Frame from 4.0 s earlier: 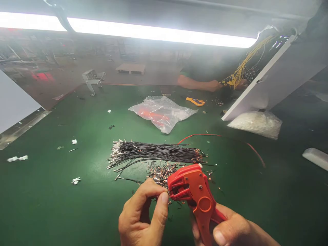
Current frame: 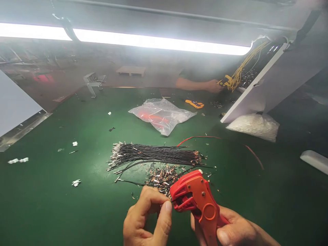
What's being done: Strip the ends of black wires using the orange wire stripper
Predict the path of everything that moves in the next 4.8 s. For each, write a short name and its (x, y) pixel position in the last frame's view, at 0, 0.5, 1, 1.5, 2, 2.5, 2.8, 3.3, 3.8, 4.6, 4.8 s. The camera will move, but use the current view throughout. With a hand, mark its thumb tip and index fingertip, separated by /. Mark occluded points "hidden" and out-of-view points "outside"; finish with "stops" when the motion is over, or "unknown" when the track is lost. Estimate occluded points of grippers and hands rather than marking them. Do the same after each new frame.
short black wire: hidden hidden hidden (171, 199) (172, 199) (166, 192) (167, 194) (169, 197) (170, 199) (168, 204) (169, 200)
right hand: (223, 242)/(204, 237) outside/(213, 243) (225, 235)/(208, 237) (218, 229)/(205, 238) (217, 228)/(199, 228) (219, 241)/(198, 239) (217, 240)/(194, 241) (218, 242)/(194, 238) (220, 244)/(205, 242) (216, 238)/outside (220, 237)/outside

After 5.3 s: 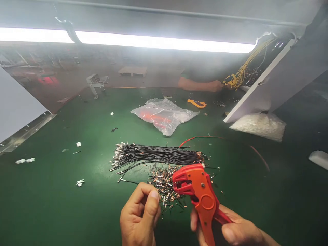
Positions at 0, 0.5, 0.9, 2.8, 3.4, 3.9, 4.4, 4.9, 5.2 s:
orange and red wire stripper: (207, 200) (220, 178) (219, 179) (204, 192) (203, 184) (202, 190) (205, 194) (205, 211) (203, 213)
short black wire: (160, 193) (193, 208) (197, 204) hidden hidden hidden hidden (186, 208) (185, 210)
left hand: (157, 189)/(158, 207) (188, 207)/(191, 220) (189, 208)/(194, 219) (192, 216)/(204, 223) (192, 221)/(202, 233) (191, 221)/outside unknown
right hand: (221, 233)/(191, 224) (207, 200)/(202, 189) (207, 199)/(202, 190) (198, 238)/(179, 202) (220, 245)/(181, 194) outside/(181, 206) (206, 228)/(190, 211) (199, 245)/(183, 226) outside/(182, 239)

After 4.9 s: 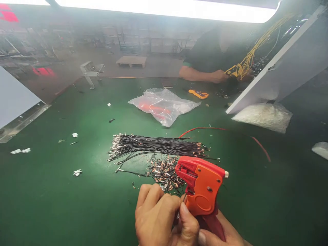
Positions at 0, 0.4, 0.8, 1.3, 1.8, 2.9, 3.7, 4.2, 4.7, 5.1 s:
orange and red wire stripper: (203, 200) (201, 202) (201, 204) (200, 201) (211, 178) (214, 174) (206, 205) (205, 206) (209, 208) (209, 203)
short black wire: (184, 198) (183, 200) (185, 203) (186, 203) (183, 194) (195, 197) (167, 171) (169, 176) stops
left hand: (173, 202)/(182, 214) (175, 203)/(182, 217) (178, 207)/(184, 222) (178, 205)/(184, 221) (174, 200)/(182, 207) (185, 196)/(193, 203) (162, 170)/(162, 173) (163, 176)/(166, 181) (160, 179)/(165, 185) (158, 176)/(162, 182)
right hand: (196, 234)/(180, 215) (188, 236)/(179, 228) (188, 228)/(172, 220) (187, 223)/(182, 225) (216, 205)/(193, 198) (200, 193)/(197, 188) outside/(189, 238) outside/(190, 240) outside/(185, 239) outside/(195, 240)

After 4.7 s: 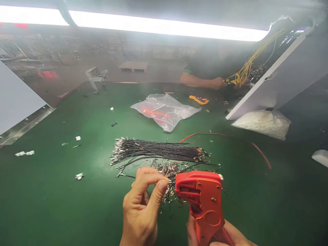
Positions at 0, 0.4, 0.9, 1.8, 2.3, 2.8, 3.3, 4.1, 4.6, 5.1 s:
orange and red wire stripper: (210, 214) (210, 209) (208, 203) (204, 193) (197, 198) (198, 188) (199, 191) (190, 199) (187, 201) (190, 192)
short black wire: (172, 182) (170, 182) (170, 181) (163, 173) (168, 183) (177, 195) (177, 197) (166, 180) (164, 180) (173, 188)
left hand: (162, 184)/(168, 190) (161, 181)/(165, 187) (161, 180)/(164, 190) (158, 181)/(163, 177) (156, 188)/(163, 188) (170, 195)/(174, 200) (173, 200)/(171, 203) (163, 186)/(163, 188) (161, 184)/(162, 187) (164, 186)/(166, 190)
right hand: outside/(188, 245) outside unknown

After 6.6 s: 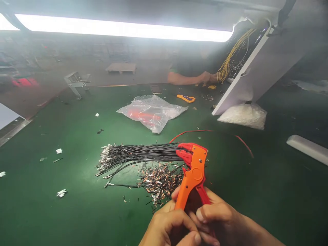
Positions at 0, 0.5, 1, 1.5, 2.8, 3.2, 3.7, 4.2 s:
orange and red wire stripper: (196, 176) (196, 189) (192, 204) (189, 205) (186, 201) (186, 200) (191, 195) (197, 189)
short black wire: hidden (160, 195) (166, 198) (176, 199) (173, 199) (172, 198) (160, 188) (150, 179)
left hand: (191, 233)/outside (150, 199)/(157, 198) (159, 205)/(165, 206) (168, 205)/(172, 203) (167, 205)/(171, 205) (165, 202)/(171, 205) unknown
right hand: (201, 219)/(173, 194) (205, 238)/(180, 217) outside outside/(159, 238) (193, 238)/outside (187, 234)/(181, 235) unknown

